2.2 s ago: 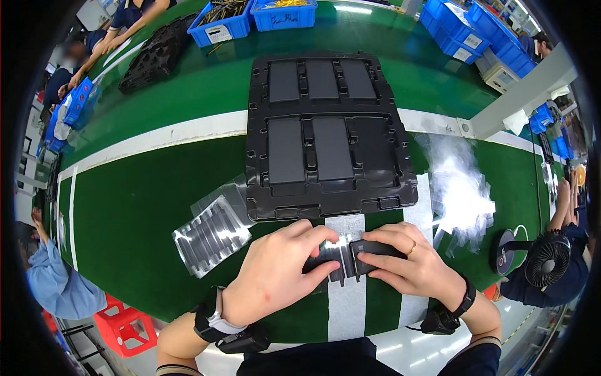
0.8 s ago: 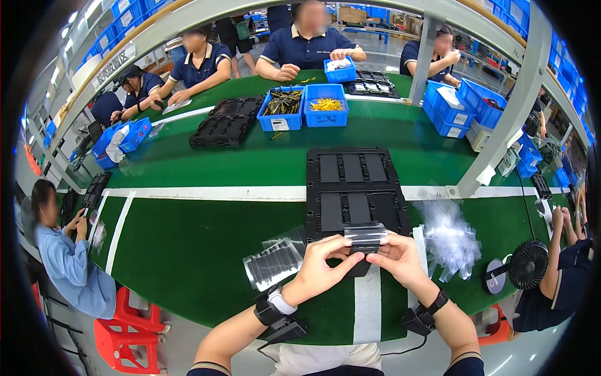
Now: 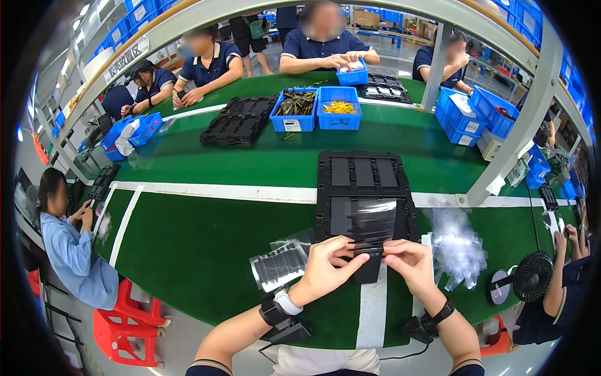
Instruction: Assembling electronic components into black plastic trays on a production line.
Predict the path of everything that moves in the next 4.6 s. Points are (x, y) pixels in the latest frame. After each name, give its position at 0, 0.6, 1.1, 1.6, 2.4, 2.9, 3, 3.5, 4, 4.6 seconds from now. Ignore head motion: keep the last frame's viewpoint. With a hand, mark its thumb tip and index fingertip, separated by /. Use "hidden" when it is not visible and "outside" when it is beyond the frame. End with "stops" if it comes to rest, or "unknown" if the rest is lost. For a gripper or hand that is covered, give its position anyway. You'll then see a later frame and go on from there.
flat black rectangular battery: (367, 265) (368, 272) (372, 270) (366, 266) (362, 264) (350, 264) (350, 262) (347, 271) (360, 257) (356, 261)
clear film sheet with black adhesive strips: (373, 224) (372, 228) (373, 238) (369, 240) (366, 243) (398, 207) (393, 215) stops
left hand: (361, 255)/(358, 245) (367, 263)/(368, 250) (360, 260)/(363, 246) (355, 263)/(356, 256) (356, 258)/(357, 247) (348, 253)/(348, 244) (348, 251)/(348, 243) (349, 255)/(352, 247) (360, 258)/(365, 260) (355, 257)/(360, 263)
right hand: (384, 260)/(384, 251) (368, 271)/(362, 261) (372, 268)/(366, 258) (366, 271)/(364, 260) (364, 266)/(363, 259) (405, 228)/(395, 235) (379, 243)/(371, 247) (364, 261)/(367, 262) (372, 255)/(372, 240) (369, 257)/(366, 234)

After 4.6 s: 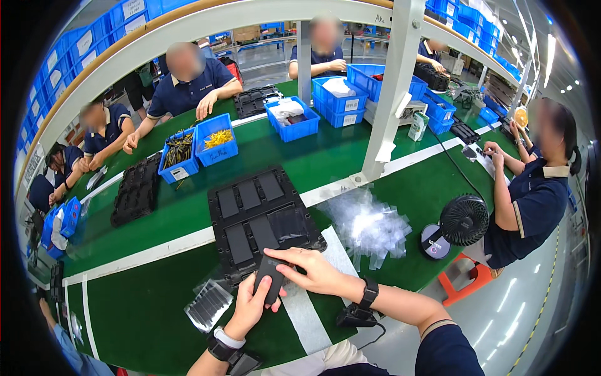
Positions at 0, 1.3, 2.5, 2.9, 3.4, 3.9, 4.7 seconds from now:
flat black rectangular battery: (269, 278) (278, 290) (279, 279) (274, 275) (268, 266) (282, 260) (294, 222)
clear film sheet with black adhesive strips: (288, 224) (288, 224) (288, 224) (286, 224) (287, 251) (286, 256) (285, 264)
left hand: (266, 276)/(277, 278) (271, 282)/(281, 293) (272, 275)/(266, 256) (267, 270)/(260, 253) (260, 263)/(251, 246) (269, 267)/(258, 244) (276, 270)/(275, 263)
right hand: (279, 271)/(266, 252) (292, 278)/(274, 268) (285, 271)/(278, 254) (296, 240)/(293, 220) (292, 258)/(283, 237) (294, 256)/(291, 227) (308, 224)/(307, 218)

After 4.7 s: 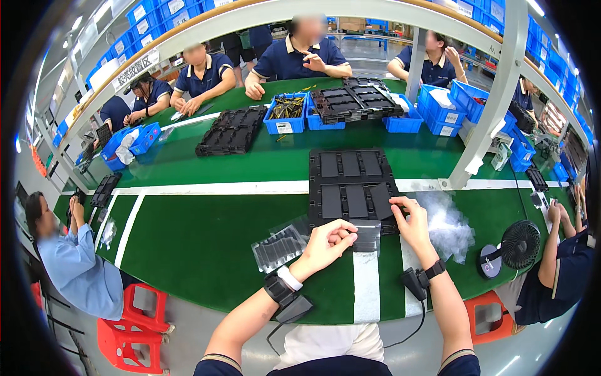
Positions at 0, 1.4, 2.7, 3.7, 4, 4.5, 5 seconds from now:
clear film sheet with black adhesive strips: (363, 235) (357, 272) (359, 227) (358, 239) (360, 238) (364, 250) (363, 268)
left hand: (354, 238)/(354, 232) (350, 235)/(351, 229) (348, 233)/(344, 214) (353, 239)/(354, 231) (355, 239)/(356, 232) (368, 242)/(366, 242) (372, 261)/(370, 245)
right hand: (392, 207)/(393, 202) (367, 250)/(366, 231) (372, 235)/(379, 196) (371, 241)/(361, 219) (374, 239)/(365, 224) (373, 240)/(371, 238) (437, 198)/(439, 194)

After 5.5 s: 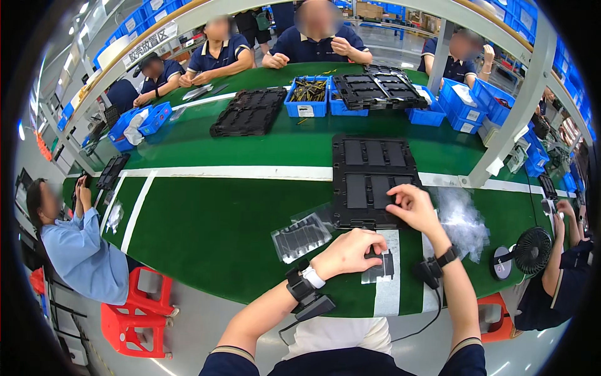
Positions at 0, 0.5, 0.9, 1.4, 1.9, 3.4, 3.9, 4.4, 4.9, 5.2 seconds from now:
flat black rectangular battery: (380, 191) (382, 189) (377, 225) (369, 228) (357, 224) hidden (362, 228) (370, 231) stops
left hand: (379, 262)/(383, 249) (363, 210)/(358, 193) (370, 220)/(372, 207) (359, 214)/(357, 211) (348, 206)/(343, 202) (348, 201)/(344, 193) (347, 209)/(345, 208) (358, 222)/(358, 219) (368, 226)/(367, 217) (372, 229)/(380, 229)
right hand: (390, 209)/(390, 195) (394, 204)/(391, 190) (385, 217)/(386, 202) (372, 219)/(373, 214) (361, 214)/(366, 206) (349, 200)/(352, 195) (370, 216)/(373, 215) (375, 223)/(379, 219) (376, 232)/(375, 214) (382, 225)/(382, 202)

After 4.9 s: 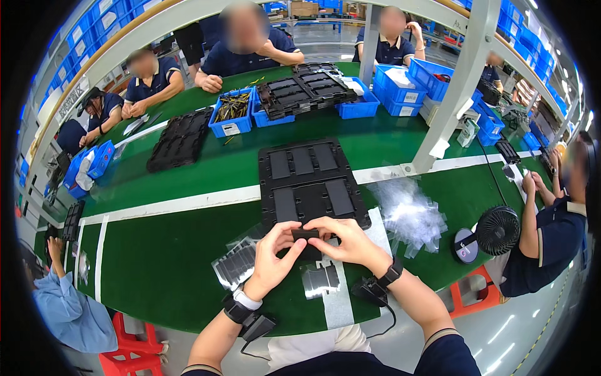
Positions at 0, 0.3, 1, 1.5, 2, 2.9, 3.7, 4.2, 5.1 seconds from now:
flat black rectangular battery: (308, 243) (309, 242) (313, 250) (314, 251) (313, 251) (356, 267) (388, 273) stops
left hand: (303, 239)/(302, 229) (307, 242)/(318, 239) (306, 245)/(319, 254) (308, 246)/(320, 258) (304, 244)/(319, 256) (279, 277)/(282, 252) outside/(251, 375) (255, 363)/(254, 360) (251, 347)/(252, 342)
right hand: (313, 243)/(309, 226) (318, 236)/(313, 213) (334, 235)/(320, 225) (333, 239)/(321, 226) (331, 238)/(317, 224) (360, 281)/(364, 243) (397, 349)/(398, 346) (371, 359)/(375, 351) (376, 369)/(374, 357)

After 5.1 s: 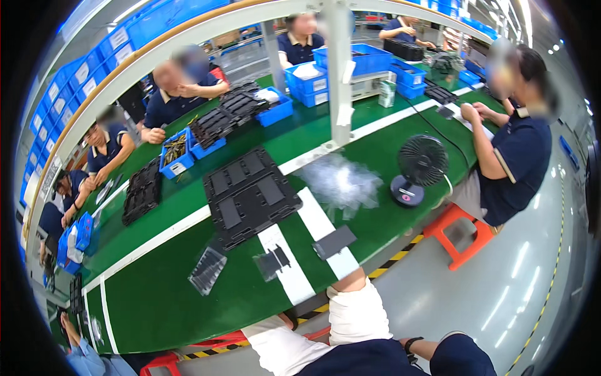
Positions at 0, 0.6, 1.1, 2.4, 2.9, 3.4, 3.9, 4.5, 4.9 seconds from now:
clear film sheet with black adhesive strips: (271, 262) (271, 262) (271, 262) (278, 264) (287, 274) (287, 276) (291, 271) (296, 264) (322, 238)
flat black rectangular battery: (334, 242) (334, 242) (336, 244) (332, 253) (309, 262) (310, 261) (311, 262) (303, 253) (329, 233)
left hand: (262, 357)/(261, 352) (248, 372)/(248, 365) (242, 301)/(241, 304) (272, 255)/(268, 247) (291, 276)/(285, 262) (292, 276)/(285, 261) unknown
right hand: (394, 344)/(389, 333) (408, 285)/(406, 277) (345, 268)/(335, 246) (336, 270)/(326, 257) (320, 277)/(304, 264) (322, 277)/(306, 264) (323, 279)/(307, 265) (314, 254)/(292, 240) (332, 224)/(312, 225)

